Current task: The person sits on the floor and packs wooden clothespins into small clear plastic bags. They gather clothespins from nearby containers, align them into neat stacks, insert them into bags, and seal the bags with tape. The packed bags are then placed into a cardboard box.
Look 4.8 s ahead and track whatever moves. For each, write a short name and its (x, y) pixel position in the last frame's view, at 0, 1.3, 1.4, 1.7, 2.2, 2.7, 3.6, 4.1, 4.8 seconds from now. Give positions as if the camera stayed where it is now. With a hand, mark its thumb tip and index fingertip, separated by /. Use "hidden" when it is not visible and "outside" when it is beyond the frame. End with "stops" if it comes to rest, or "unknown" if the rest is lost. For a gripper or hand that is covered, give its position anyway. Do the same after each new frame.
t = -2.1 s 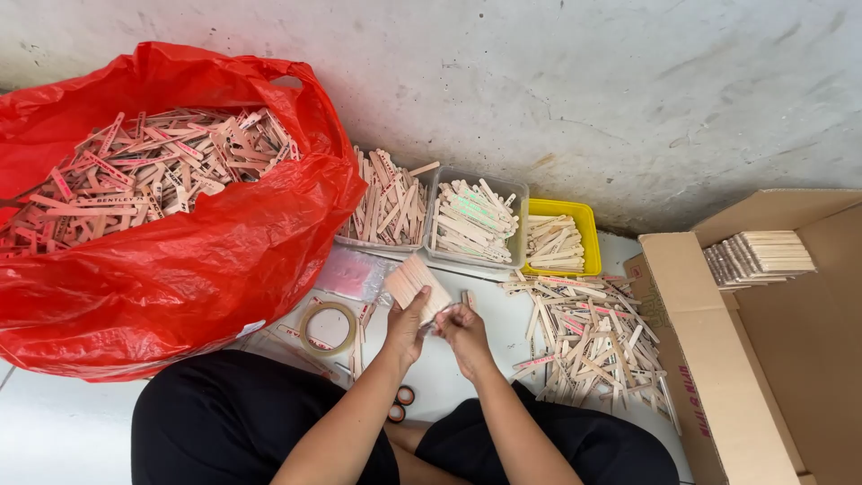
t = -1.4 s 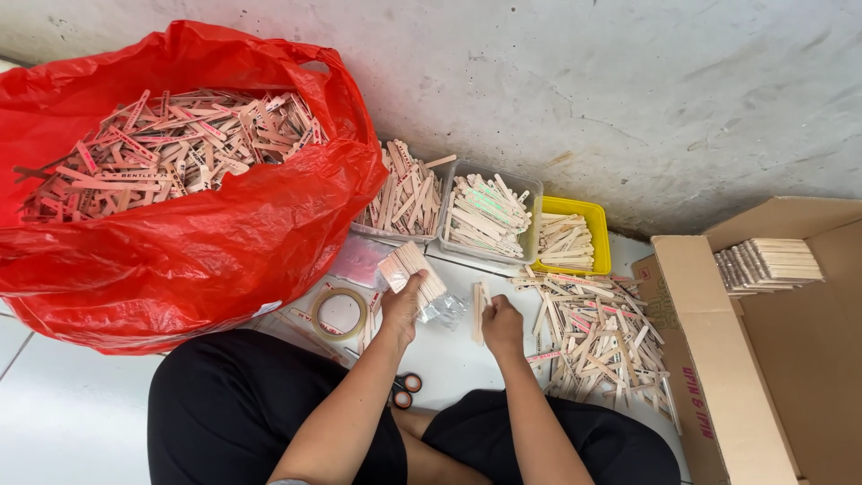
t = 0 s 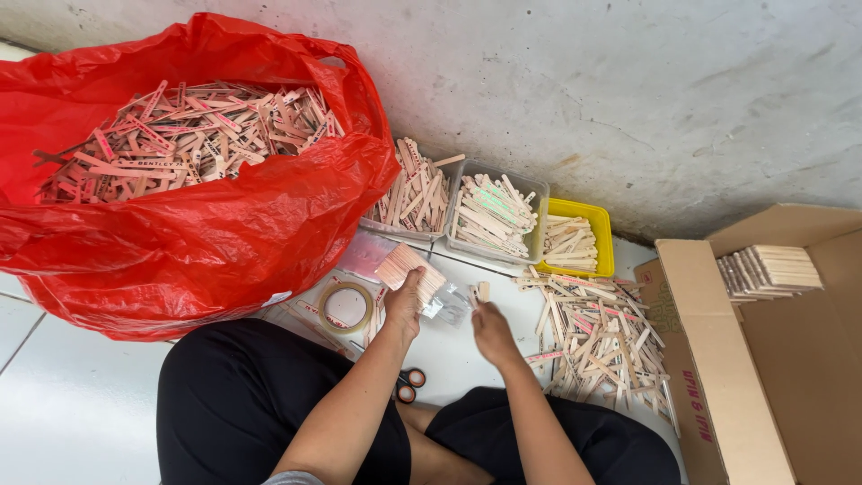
clear plastic bag of wooden sticks: (414, 276) (422, 264) (425, 265) (431, 265) (419, 265) (432, 275) (448, 280) (447, 284) (443, 287)
flat wooden stick: (473, 299) (449, 299) (451, 300) (452, 300) (454, 299) (457, 308) hidden hidden hidden
left hand: (425, 265)/(412, 274) (443, 268)/(426, 258) (447, 272)/(430, 260) (454, 273)/(438, 262) (440, 265)/(423, 260) (455, 275)/(439, 271) (461, 275)/(449, 283) (453, 278)/(446, 274) (456, 278)/(444, 273)
right hand: (476, 311)/(470, 306) (457, 310)/(455, 315) (460, 310)/(457, 316) (460, 313)/(459, 318) (467, 311)/(467, 313) (459, 317)/(455, 310) (461, 306)/(468, 288) (456, 302)/(456, 304) (466, 299)/(461, 302)

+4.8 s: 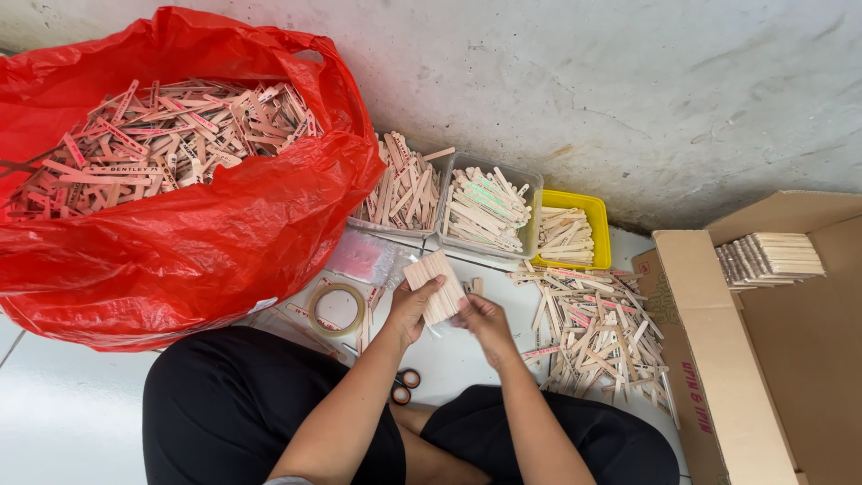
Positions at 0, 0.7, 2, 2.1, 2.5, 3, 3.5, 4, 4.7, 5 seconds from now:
clear plastic bag of wooden sticks: (435, 286) (418, 282) (404, 274) (404, 273) (404, 270) (400, 271) (402, 272) (401, 272) (411, 272) (416, 276)
flat wooden stick: hidden (474, 296) (435, 303) (434, 302) (435, 299) (452, 298) (430, 302) (427, 306) (431, 304) (438, 306)
left hand: (447, 277)/(436, 271) (434, 266)/(417, 270) (415, 258)/(399, 259) (416, 257)/(398, 256) (414, 256)/(397, 254) (404, 263)/(387, 260) (409, 261)/(391, 258) (414, 261)/(394, 255) (425, 264)/(407, 257) (430, 265)/(414, 261)
right hand: (459, 298)/(454, 301) (477, 313)/(481, 314) (444, 318)/(441, 316) (444, 316)/(442, 313) (445, 316)/(443, 312) (458, 307)/(446, 313) (441, 313)/(439, 315) (438, 320)/(436, 320) (442, 319)/(443, 323) (444, 318)/(446, 325)

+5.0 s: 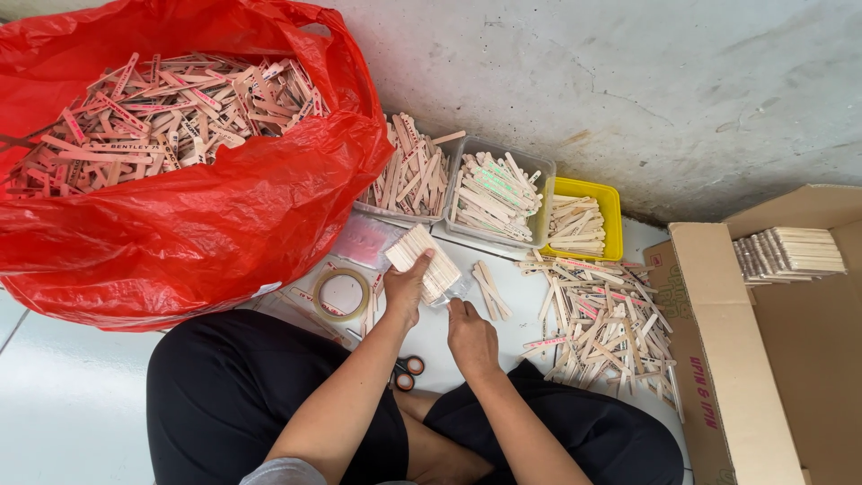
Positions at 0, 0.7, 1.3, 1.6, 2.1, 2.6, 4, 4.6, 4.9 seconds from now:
clear plastic bag of wooden sticks: (423, 263) (425, 245) (430, 257) (430, 260) (438, 269) (447, 277) (464, 289) (462, 288) (467, 278)
flat wooden stick: (444, 294) (456, 284) (459, 288) (461, 288) (463, 292) hidden hidden hidden hidden
left hand: (437, 252)/(421, 248) (422, 243)/(421, 242) (441, 267)/(431, 258) (441, 272)/(433, 261) (456, 285)/(448, 272) (447, 277)/(438, 264) (470, 286)/(446, 265) (471, 286)/(443, 264) (480, 279)/(444, 252)
right hand: (451, 307)/(453, 313) (469, 304)/(473, 302) (473, 302)/(475, 302) (476, 300)/(477, 302) (471, 298)/(471, 299) (485, 283)/(480, 280) (518, 271)/(516, 280) (501, 280)/(498, 285) (491, 279)/(491, 274)

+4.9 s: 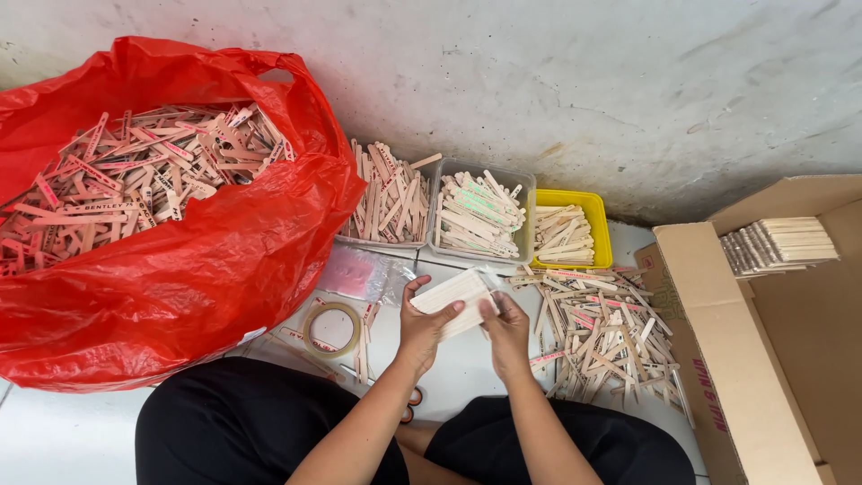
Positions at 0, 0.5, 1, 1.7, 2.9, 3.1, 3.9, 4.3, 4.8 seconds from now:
clear plastic bag of wooden sticks: (455, 302) (457, 303) (458, 318) (459, 315) (450, 314) (452, 313) (458, 321) stops
left hand: (467, 302)/(430, 277) (470, 310)/(433, 275) (448, 336)/(459, 285) (452, 305)/(454, 313) (445, 295)/(447, 299) (445, 295)/(451, 308) (457, 307)/(453, 324) stops
right hand: (479, 300)/(478, 296) (477, 292)/(478, 293) (452, 346)/(453, 307) (431, 320)/(441, 319) (458, 295)/(456, 283) (461, 292)/(456, 288) (470, 303)/(463, 314) (470, 301)/(462, 308) (461, 303)/(464, 308)

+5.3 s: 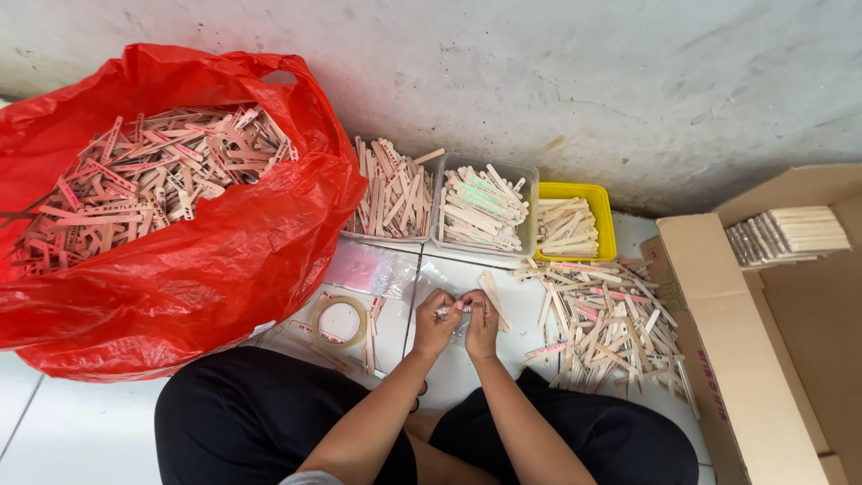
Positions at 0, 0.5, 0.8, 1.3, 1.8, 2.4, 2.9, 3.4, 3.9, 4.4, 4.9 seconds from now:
clear plastic bag of wooden sticks: (457, 313) (455, 301) (441, 306) (440, 296) (441, 287) (445, 284) (439, 282) (445, 284) (450, 311) (462, 307) (462, 307)
left hand: (461, 301)/(452, 312) (465, 297)/(456, 289) (443, 286)/(434, 280) (441, 281)/(435, 275) (458, 305)/(439, 280) (456, 302)/(438, 273) (453, 293)/(441, 278) (462, 298)/(452, 288) (454, 298)/(455, 300) (460, 298)/(459, 285) (458, 299)/(458, 287)
right hand: (477, 294)/(460, 302) (467, 291)/(462, 278) (444, 331)/(445, 314) (440, 322)/(444, 300) (440, 328)/(450, 281) (452, 315)/(469, 273) (455, 304)/(457, 284) (435, 324)/(458, 278) (457, 310)/(455, 293) (472, 288)/(468, 284) (471, 288)/(468, 285)

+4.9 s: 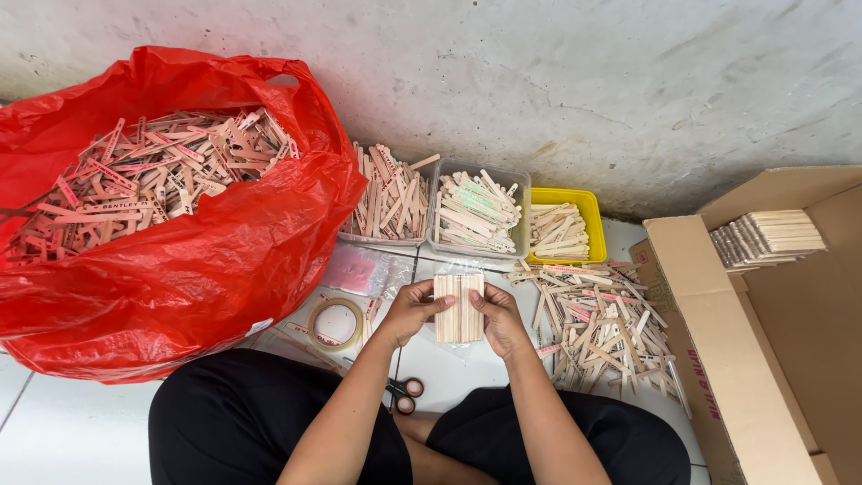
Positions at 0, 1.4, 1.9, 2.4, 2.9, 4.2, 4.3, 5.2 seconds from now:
right hand: (468, 288)/(465, 285) (467, 292)/(466, 287) (468, 294)/(463, 284) (462, 300)/(461, 290) (464, 306)/(464, 295) (462, 300)/(465, 286) (457, 301)/(461, 287) (468, 287)/(464, 282)

